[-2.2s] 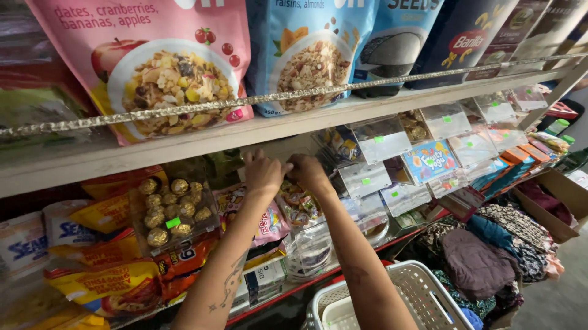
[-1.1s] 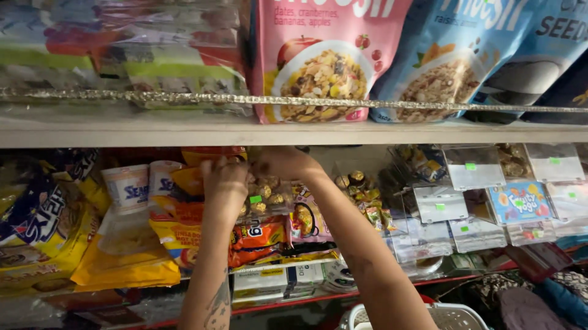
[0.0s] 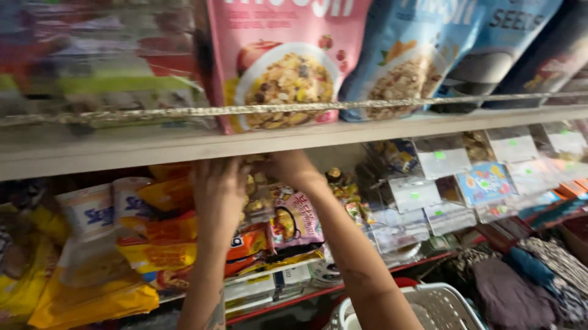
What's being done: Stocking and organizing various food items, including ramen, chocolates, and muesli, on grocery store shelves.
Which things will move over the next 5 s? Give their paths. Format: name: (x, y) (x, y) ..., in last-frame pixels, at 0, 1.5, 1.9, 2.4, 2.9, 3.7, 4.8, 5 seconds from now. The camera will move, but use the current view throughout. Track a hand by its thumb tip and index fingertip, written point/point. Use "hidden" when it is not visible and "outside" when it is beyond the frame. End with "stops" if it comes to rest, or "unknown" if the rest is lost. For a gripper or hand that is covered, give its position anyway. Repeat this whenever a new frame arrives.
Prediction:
clear plastic box lid with green sticker: (254, 202) (254, 202) (230, 208) (234, 210) (244, 247) (239, 262) stops
left hand: (246, 171)/(238, 150) (298, 178)/(299, 175) (224, 199)/(218, 194) (223, 205)/(218, 198) (231, 259)/(227, 251) (198, 220)/(192, 211) (231, 234)/(223, 212) (235, 225)/(225, 207)
right hand: (252, 165)/(254, 143) (327, 172)/(330, 160) (247, 191)/(239, 185) (252, 194)/(245, 183) (270, 244)/(268, 235) (265, 209)/(264, 202) (236, 226)/(240, 212) (241, 220)/(241, 206)

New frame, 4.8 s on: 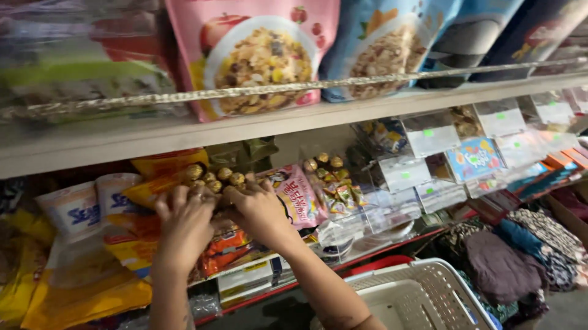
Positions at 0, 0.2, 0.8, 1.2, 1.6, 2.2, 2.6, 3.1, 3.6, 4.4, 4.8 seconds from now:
left hand: (222, 223)/(214, 201) (226, 214)/(215, 195) (336, 175)/(321, 167) (329, 159)/(330, 151) (332, 174)/(327, 161) (203, 208)/(201, 198) (202, 206)/(207, 189) (194, 209)/(198, 192) (214, 208)/(215, 205) (338, 183)/(341, 166) (334, 176)/(334, 171)
right hand: (227, 214)/(230, 200) (231, 209)/(230, 194) (332, 187)/(336, 165) (335, 164)/(338, 161) (328, 186)/(328, 170) (232, 215)/(227, 201) (225, 212)/(216, 195) (227, 211)/(211, 195) (240, 198)/(230, 190) (349, 172)/(354, 156) (347, 183)/(345, 166)

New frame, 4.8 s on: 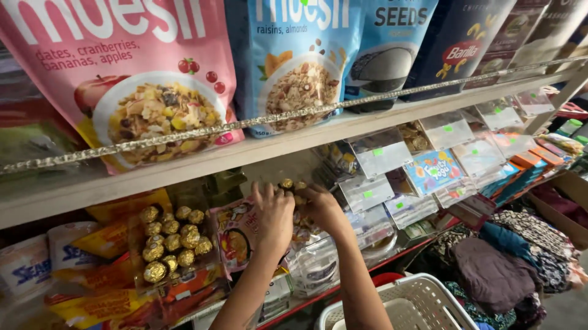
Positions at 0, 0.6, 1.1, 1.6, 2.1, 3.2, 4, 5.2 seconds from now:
gold foil chocolate ball: hidden hidden hidden hidden (174, 240) (304, 200) hidden hidden
left hand: (285, 202)/(287, 196) (286, 197)/(285, 196) (155, 244)/(159, 239) (120, 280)/(129, 261) (144, 251)/(129, 230) (294, 196)/(297, 188) (288, 197)/(294, 186) (117, 252)/(121, 242)
right hand: (302, 207)/(297, 190) (301, 205)/(296, 191) (228, 225)/(225, 212) (147, 274)/(151, 236) (151, 256)/(152, 236) (314, 206)/(310, 199) (306, 210)/(307, 192) (143, 270)/(130, 225)

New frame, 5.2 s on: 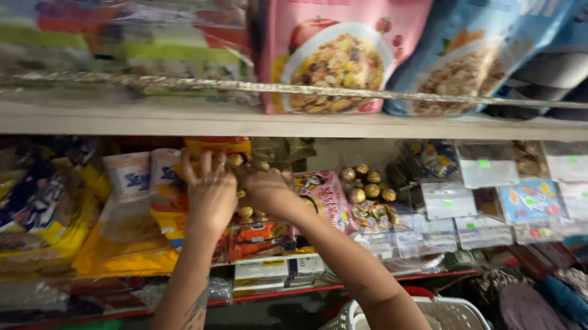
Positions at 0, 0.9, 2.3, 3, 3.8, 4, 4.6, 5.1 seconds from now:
gold foil chocolate ball: hidden hidden hidden hidden (250, 160) (268, 161) (372, 171) hidden
left hand: (224, 184)/(226, 177) (357, 177)/(370, 160) (326, 180)/(326, 172) (224, 177)/(220, 152) (246, 158)/(238, 146) (262, 159)/(256, 150) (366, 182)/(365, 169) (365, 188)/(357, 185)
right hand: (236, 207)/(233, 164) (373, 177)/(378, 159) (347, 167)/(348, 159) (237, 160)/(238, 153) (257, 169)/(248, 151) (269, 171)/(263, 148) (371, 172)/(372, 159) (365, 176)/(365, 168)

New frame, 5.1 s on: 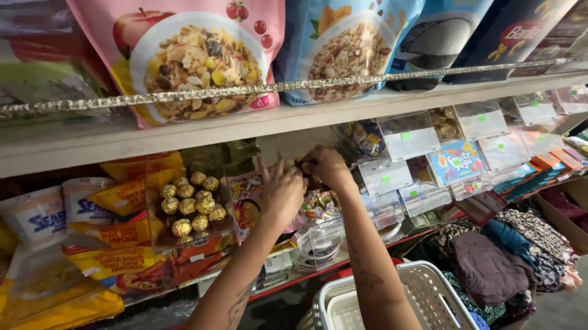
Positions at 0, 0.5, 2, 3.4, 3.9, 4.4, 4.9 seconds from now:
gold foil chocolate ball: hidden hidden (299, 187) (312, 205) (307, 208) stops
left hand: (304, 181)/(297, 179) (301, 182)/(296, 179) (277, 201)/(283, 182) (268, 207)/(273, 202) (169, 222)/(168, 215) (167, 225)/(172, 220) (185, 232)/(175, 217)
right hand: (306, 168)/(306, 159) (305, 169)/(303, 160) (291, 199)/(290, 175) (300, 207)/(299, 190) (199, 230)/(179, 221) (196, 233)/(190, 221) (208, 220)/(203, 211)

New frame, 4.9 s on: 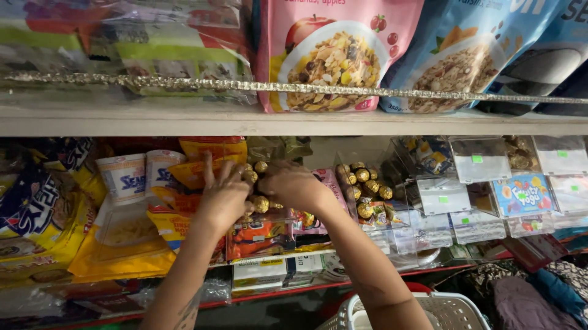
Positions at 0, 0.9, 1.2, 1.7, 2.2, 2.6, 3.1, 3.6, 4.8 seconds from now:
gold foil chocolate ball: (260, 204) (279, 193) (290, 176) (380, 152) (371, 160) hidden hidden hidden hidden
left hand: (253, 209)/(245, 194) (262, 203)/(258, 179) (279, 194)/(270, 175) (374, 206)/(383, 180) (386, 210)/(374, 186) (329, 185)/(330, 179) (242, 202)/(243, 191) (250, 205)/(240, 195) (380, 208)/(386, 198)
right hand: (273, 203)/(270, 194) (275, 208)/(266, 188) (288, 191)/(285, 170) (376, 156)/(384, 148) (372, 160)/(374, 157) (357, 154)/(359, 140) (261, 209)/(259, 198) (263, 193)/(260, 184) (391, 205)/(394, 199)

